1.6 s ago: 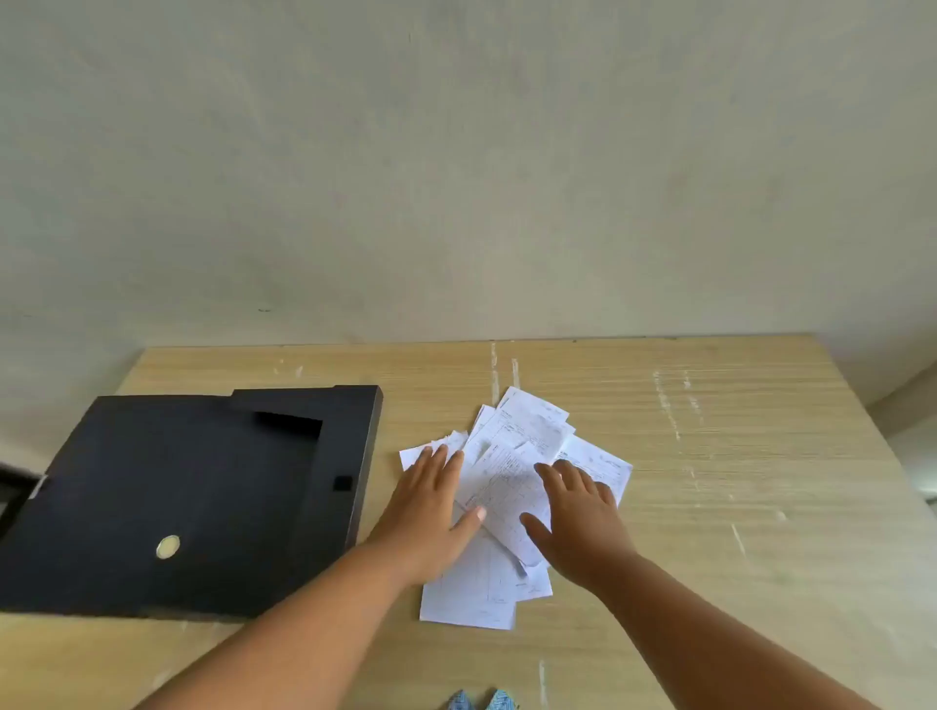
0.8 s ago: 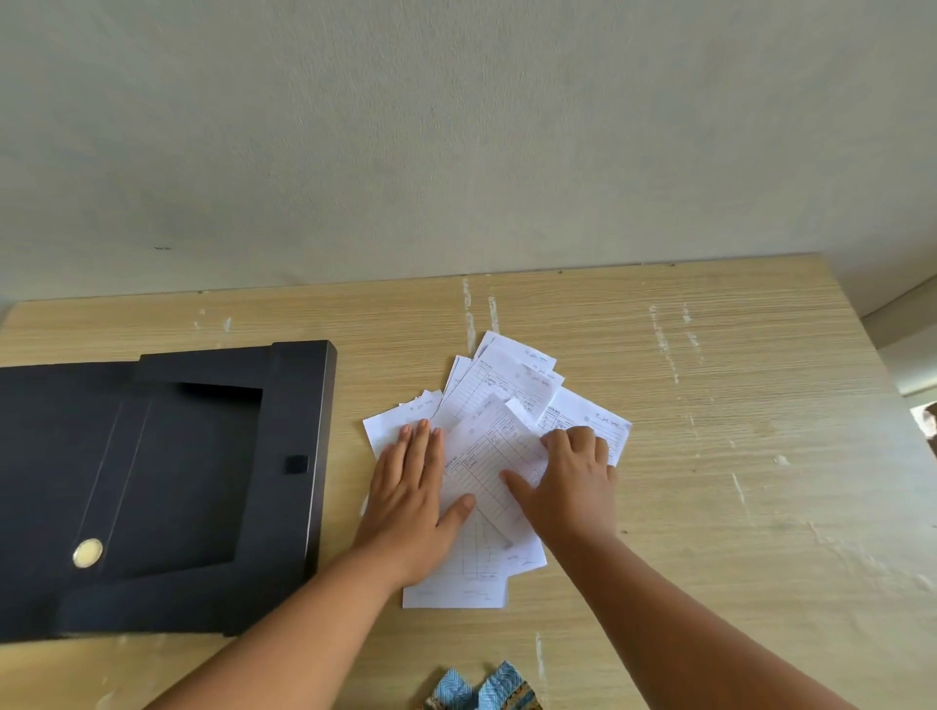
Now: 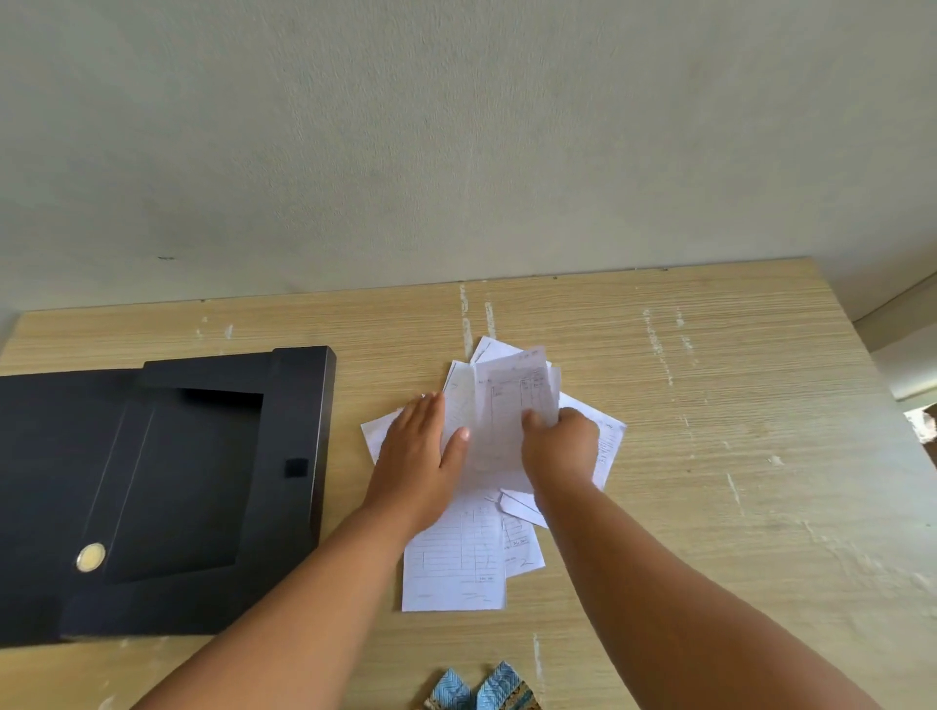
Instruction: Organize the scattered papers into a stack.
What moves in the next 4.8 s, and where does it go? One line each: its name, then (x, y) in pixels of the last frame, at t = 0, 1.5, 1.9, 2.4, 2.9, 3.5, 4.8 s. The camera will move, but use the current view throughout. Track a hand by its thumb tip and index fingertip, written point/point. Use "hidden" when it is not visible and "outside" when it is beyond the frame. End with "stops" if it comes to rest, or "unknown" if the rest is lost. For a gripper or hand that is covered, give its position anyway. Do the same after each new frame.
stack of white paper receipts: (495, 447) (489, 423) (491, 400) (521, 447) (524, 457) (523, 465) (495, 463)
left hand: (461, 428)/(436, 389) (473, 505)/(417, 422) (471, 496)/(415, 406) (513, 486)/(478, 408) (540, 516)/(500, 428) (541, 512)/(501, 427) (461, 436)/(456, 387)
right hand: (533, 413)/(533, 427) (542, 403)/(534, 400) (568, 356)/(562, 348) (608, 405)/(593, 398) (568, 433)/(588, 400) (560, 429)/(577, 423) (559, 426)/(567, 411)

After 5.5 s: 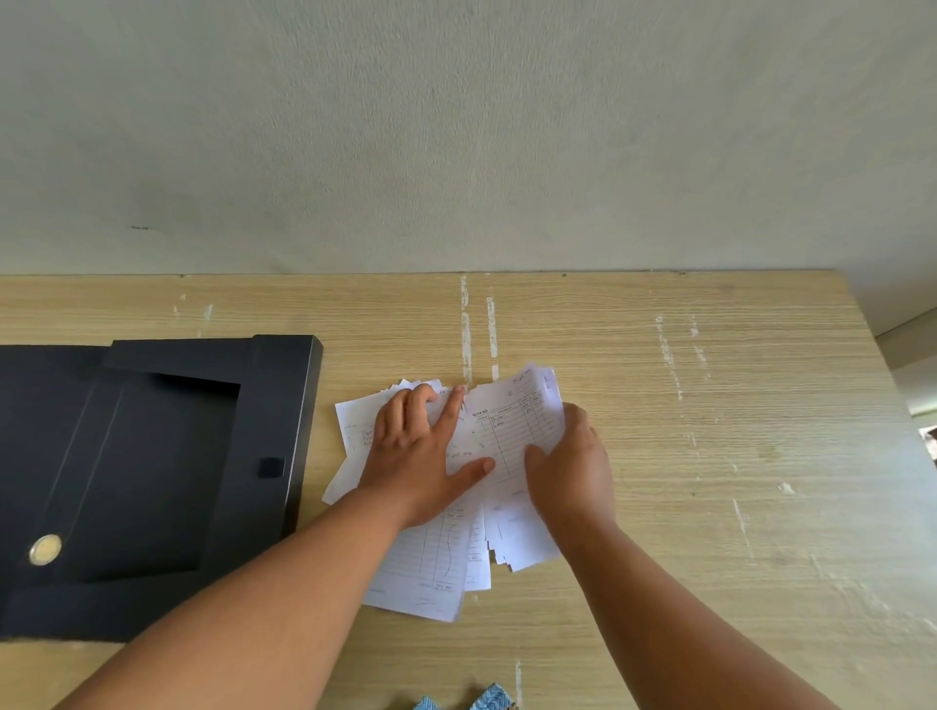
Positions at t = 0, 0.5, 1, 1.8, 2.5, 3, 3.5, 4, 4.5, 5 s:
stack of white paper receipts: (486, 476) (488, 475) (516, 464) (415, 490) (411, 492) (419, 484) (416, 484) (409, 496) (374, 452) (371, 466)
single white paper receipt: hidden hidden (469, 533) (469, 533) (469, 533) (469, 533) (469, 533) (470, 513) (490, 465) (432, 474)
left hand: (487, 456)/(454, 383) (496, 462)/(454, 380) (496, 460)/(451, 381) (398, 475)/(369, 434) (392, 477)/(367, 432) (389, 476)/(349, 423) (394, 471)/(388, 451) (383, 484)/(376, 470) (347, 448)/(345, 432) (348, 459)/(347, 439)
right hand: (541, 446)/(556, 410) (538, 454)/(546, 417) (586, 422)/(596, 402) (435, 470)/(473, 436) (422, 455)/(462, 426) (447, 460)/(442, 448) (477, 433)/(470, 437) (494, 489)/(538, 434) (567, 415)/(559, 405) (518, 422)/(507, 409)

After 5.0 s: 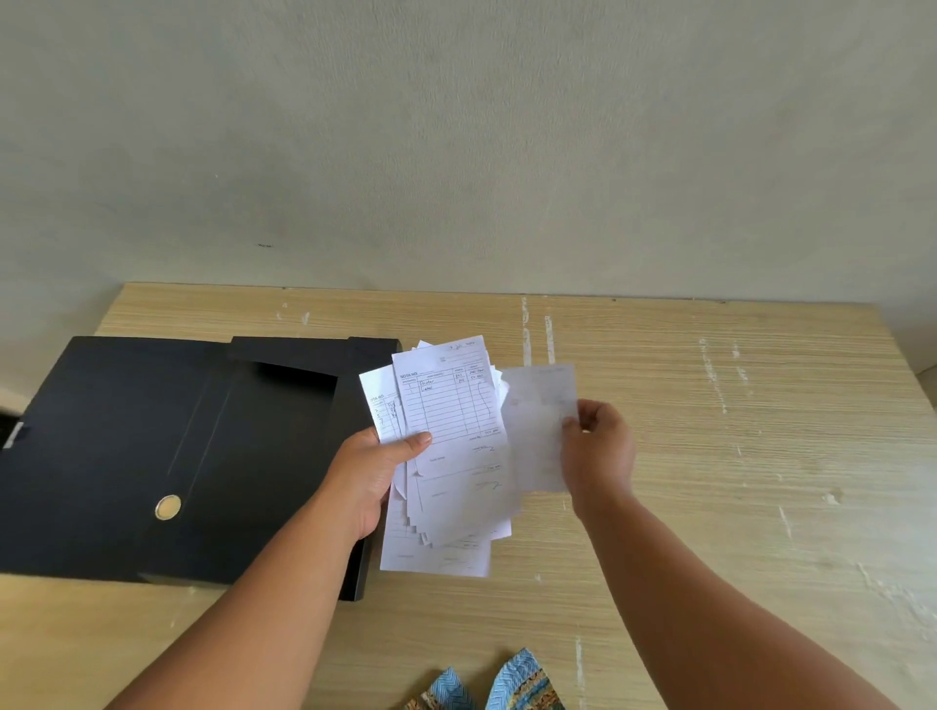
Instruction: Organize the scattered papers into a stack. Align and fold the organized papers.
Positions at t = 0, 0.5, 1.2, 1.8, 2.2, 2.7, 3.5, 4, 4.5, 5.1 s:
stack of white paper receipts: (451, 449) (468, 458) (472, 459) (471, 465) (486, 470) (542, 492) (550, 398) (531, 428) (529, 452) (517, 451)
single white paper receipt: (537, 429) (519, 414) hidden hidden hidden hidden hidden hidden hidden hidden
left hand: (432, 441)/(430, 425) (453, 434)/(445, 428) (462, 430)/(451, 440) (455, 435)/(452, 436) (466, 438)/(459, 432) (514, 460)/(515, 447) (510, 404)/(488, 415) (510, 432)/(489, 390) (517, 431)/(488, 396) (485, 431)/(476, 412)
right hand: (579, 420)/(570, 407) (498, 428)/(512, 430) (457, 430)/(525, 415) (462, 410)/(501, 415) (498, 449)/(509, 430) (561, 458)/(561, 440) (589, 402)/(601, 373) (556, 441)/(569, 408) (555, 445)/(555, 417) (547, 459)/(552, 447)

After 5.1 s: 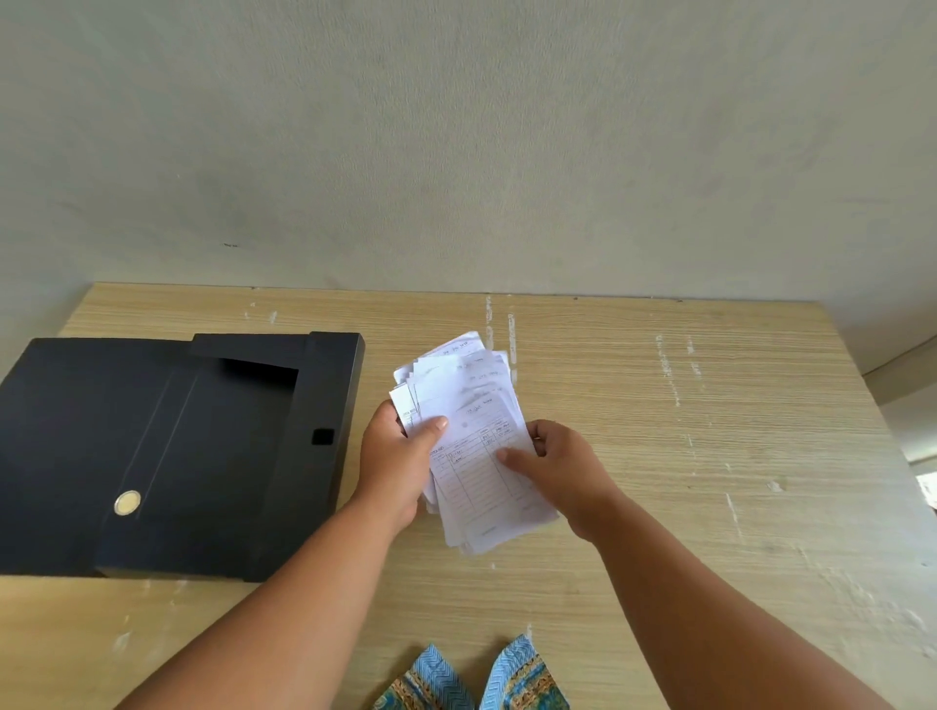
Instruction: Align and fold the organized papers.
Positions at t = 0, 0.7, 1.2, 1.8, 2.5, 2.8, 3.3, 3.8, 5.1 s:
stack of white paper receipts: (471, 442) (467, 427) (506, 441) (510, 435) (503, 440) (502, 432) (503, 448) stops
left hand: (440, 424)/(432, 406) (448, 436)/(439, 416) (444, 433)/(429, 408) (424, 405)/(438, 407) (456, 454)/(451, 426) (458, 434)/(451, 416) (458, 408)/(453, 432) (448, 411)/(450, 439) (453, 436)/(462, 421)
right hand: (499, 449)/(506, 439) (521, 434)/(515, 435) (546, 461)/(545, 441) (551, 447)/(554, 431) (535, 461)/(550, 436) (537, 446)/(538, 431) (565, 424)/(552, 453) (561, 420)/(546, 447) (535, 442)/(541, 424)

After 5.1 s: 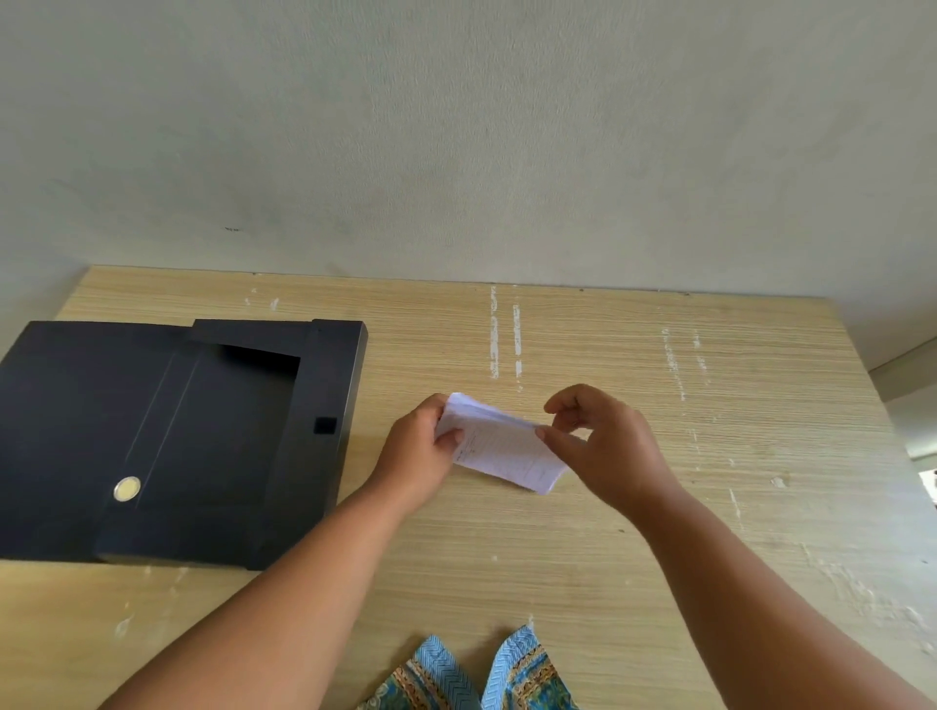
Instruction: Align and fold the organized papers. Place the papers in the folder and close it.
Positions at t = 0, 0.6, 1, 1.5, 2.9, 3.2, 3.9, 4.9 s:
stack of white paper receipts: (501, 442) (505, 419) (504, 409) (508, 412) (502, 430) (505, 411) (497, 423) (375, 440)
left hand: (457, 427)/(466, 413) (482, 422)/(479, 402) (475, 408)/(471, 367) (474, 412)/(470, 383) (480, 430)/(479, 413) (477, 408)/(474, 395) (458, 436)/(460, 411) (341, 459)/(353, 428)
right hand: (540, 435)/(547, 416) (531, 420)/(530, 416) (530, 430)/(528, 414) (534, 428)/(531, 417) (528, 446)/(527, 431) (538, 430)/(532, 423) (529, 446)/(526, 433) (424, 451)/(406, 442)

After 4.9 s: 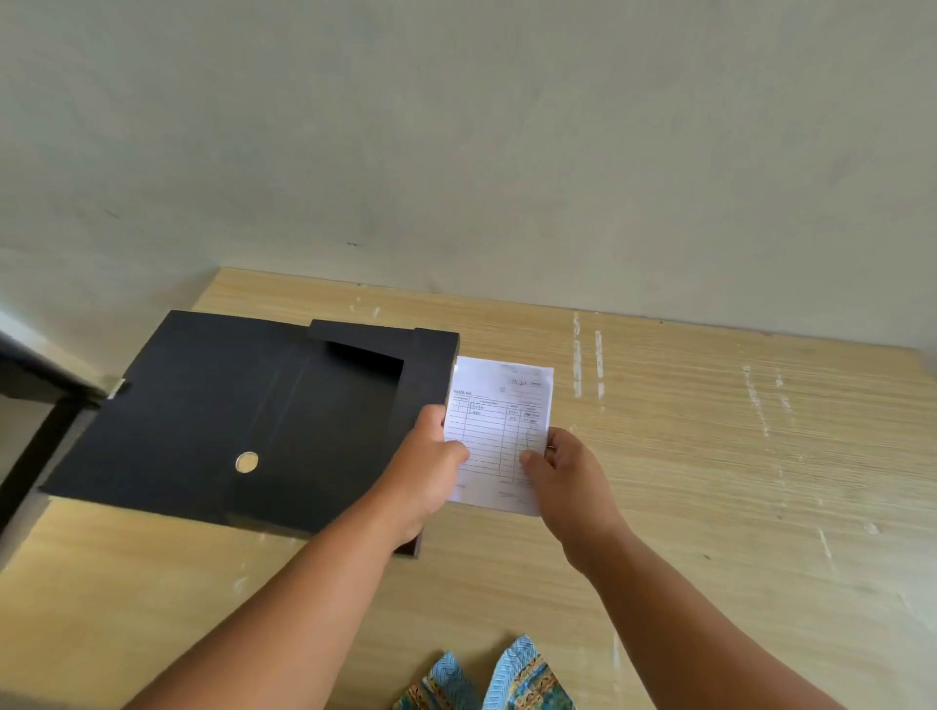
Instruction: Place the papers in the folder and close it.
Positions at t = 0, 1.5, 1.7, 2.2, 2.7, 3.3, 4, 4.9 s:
stack of white paper receipts: (496, 435) (367, 435) (362, 433) (346, 414) (346, 414) hidden hidden hidden
black box folder: (275, 425) (277, 427) (275, 427) (256, 416) (256, 416) (310, 411) (394, 444) (422, 453)
left hand: (459, 451)/(468, 425) (374, 436)/(360, 439) (380, 436)/(358, 441) (190, 409)/(184, 411) (49, 420)/(40, 416) (119, 354)/(171, 345) (334, 445)/(333, 396) (375, 452)/(369, 406)
right hand: (531, 453)/(516, 442) (426, 442)/(447, 437) (424, 442)/(445, 436) (306, 444)/(330, 407) (121, 455)/(188, 426) (175, 298)/(191, 332) (431, 444)/(459, 425) (431, 482)/(475, 440)

